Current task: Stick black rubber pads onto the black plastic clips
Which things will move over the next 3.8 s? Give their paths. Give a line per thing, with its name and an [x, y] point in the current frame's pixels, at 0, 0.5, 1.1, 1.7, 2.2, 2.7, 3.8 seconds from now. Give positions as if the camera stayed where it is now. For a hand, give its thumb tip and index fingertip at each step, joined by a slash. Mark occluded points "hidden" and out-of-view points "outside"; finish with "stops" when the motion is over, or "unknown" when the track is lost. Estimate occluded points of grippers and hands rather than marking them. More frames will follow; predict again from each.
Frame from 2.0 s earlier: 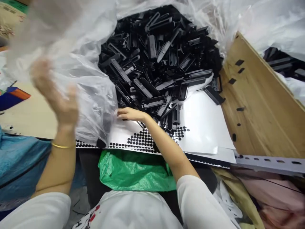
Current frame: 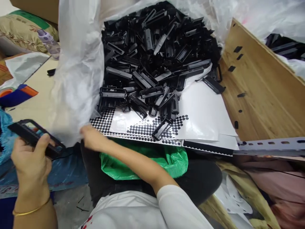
large translucent plastic bag: [79, 73] [117, 87] stops
black plastic clip: [37, 137] [136, 120] [122, 119] [154, 134] [154, 120] [156, 141] [147, 159]
white sheet of round black pads: [136, 127] [142, 129] [139, 128] [142, 128] [144, 130] stops
green woven sack: [144, 162] [144, 162] [144, 162] [144, 162] [144, 162] [144, 162] [142, 169]
left hand: [61, 132]/[49, 132] [143, 118]/[138, 114] [128, 116]/[125, 114] [156, 137]/[153, 129] [159, 122]/[154, 120] [158, 132]/[160, 132] [150, 162]/[149, 164]
right hand: [86, 138]/[81, 137] [180, 130]/[183, 120] [169, 134]/[169, 125] [177, 136]/[172, 133] [170, 136]/[169, 137] [159, 138]/[160, 143] [169, 183]/[168, 172]

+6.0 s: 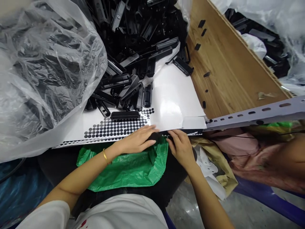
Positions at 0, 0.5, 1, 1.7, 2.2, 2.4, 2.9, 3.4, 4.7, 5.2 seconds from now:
black plastic clip: [153, 136] [163, 128] [140, 139] [144, 143] [144, 148] [150, 127] [143, 151] [149, 148] [126, 135] [125, 134]
sheet of oblong black pads: [183, 133] [187, 132] [184, 132] [178, 139] [180, 135] [181, 135] [180, 138] [182, 137] [176, 137] [176, 137]
left hand: [156, 144]/[163, 134] [166, 131]/[169, 131] [151, 127]/[153, 129] [149, 131]/[151, 131] [152, 137]/[157, 136] [157, 118]/[163, 114] [159, 143]/[160, 144] [154, 137]/[156, 141] [123, 141]/[127, 130] [123, 140]/[128, 129]
right hand: [168, 138]/[165, 130] [169, 135]/[167, 128] [175, 132]/[172, 130] [172, 146]/[169, 147] [161, 142]/[160, 138] [161, 139]/[160, 136] [164, 146]/[165, 138] [166, 146]/[162, 146] [127, 140]/[130, 142] [128, 139]/[128, 141]

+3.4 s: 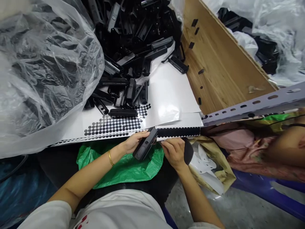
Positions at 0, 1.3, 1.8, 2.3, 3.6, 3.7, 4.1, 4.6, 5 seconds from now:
black plastic clip: [146, 144] [121, 131] [121, 130] [119, 129] [123, 153] stops
black plastic clip: [123, 113] [123, 113] [123, 113] [123, 113] [125, 133] [125, 133] [121, 136] [120, 147] [120, 147]
left hand: [151, 133]/[152, 136] [120, 136]/[125, 127] [120, 135]/[125, 126] [124, 137]/[124, 124] [124, 127]/[126, 128] [123, 126]/[126, 128] [121, 128]/[121, 134] [125, 135]/[129, 129] [124, 135]/[129, 129]
right hand: [163, 142]/[159, 141] [124, 136]/[127, 138] [125, 135]/[126, 137] [124, 136]/[123, 134] [128, 130]/[130, 133] [128, 131]/[129, 134] [132, 127]/[134, 130] [129, 132]/[131, 129] [128, 131]/[130, 130]

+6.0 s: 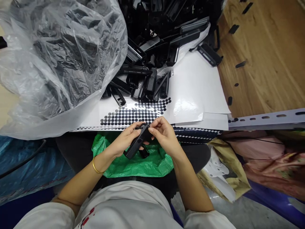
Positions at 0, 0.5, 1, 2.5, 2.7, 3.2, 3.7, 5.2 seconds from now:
black plastic clip: [137, 141] [136, 142] [137, 142] [129, 145] stops
black plastic clip: hidden hidden hidden hidden hidden [154, 106] [147, 117] [141, 135]
black plastic clip: [151, 83] [151, 83] [151, 83] [152, 78] [153, 77] [147, 95] stops
left hand: [143, 129]/[146, 123] [144, 129]/[145, 123] [143, 129]/[144, 124] [163, 97]/[158, 82] [164, 90]/[158, 90] [150, 113]/[139, 115] [146, 113]/[147, 117] [146, 124]/[146, 118]
right hand: [149, 127]/[154, 126] [148, 128]/[152, 127] [147, 127]/[151, 128] [156, 125]/[157, 128] [158, 123]/[157, 126] [153, 124]/[154, 122] [155, 121]/[156, 125] [151, 122]/[157, 120]

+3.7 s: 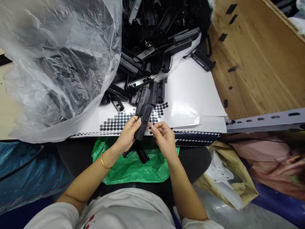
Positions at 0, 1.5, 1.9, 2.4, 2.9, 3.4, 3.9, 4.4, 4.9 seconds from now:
black plastic clip: [143, 122] [138, 139] [138, 140] [138, 141] [128, 149] [128, 149] hidden hidden hidden
black plastic clip: [142, 102] [142, 102] [142, 102] [142, 102] [143, 101] [141, 100] [145, 121] [142, 128] [147, 133]
left hand: [143, 118]/[144, 122] [143, 128]/[143, 123] [142, 128]/[142, 123] [145, 132]/[142, 126] [146, 110]/[139, 101] [139, 107]/[137, 97] [146, 128]/[141, 117] [145, 135]/[142, 122] [148, 140]/[149, 133]
right hand: [151, 126]/[153, 129] [148, 126]/[153, 125] [147, 126]/[152, 126] [147, 129]/[149, 129] [156, 125]/[155, 125] [147, 128]/[147, 129] [151, 126]/[153, 129] [147, 128]/[147, 132] [171, 134]/[170, 136]

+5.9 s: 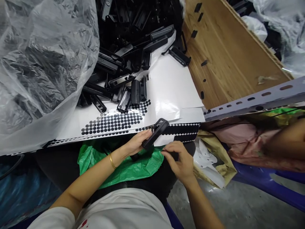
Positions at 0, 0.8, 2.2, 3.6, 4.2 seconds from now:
black plastic clip: [155, 134] [126, 145] [120, 150] hidden hidden
left hand: [154, 130]/[155, 137] [129, 137]/[133, 127] [130, 137]/[131, 128] [124, 124]/[126, 125] [123, 125]/[125, 123]
right hand: [164, 151]/[166, 152] [138, 132]/[140, 134] [133, 138]/[132, 129] [129, 127]/[131, 131] [134, 125]/[136, 126]

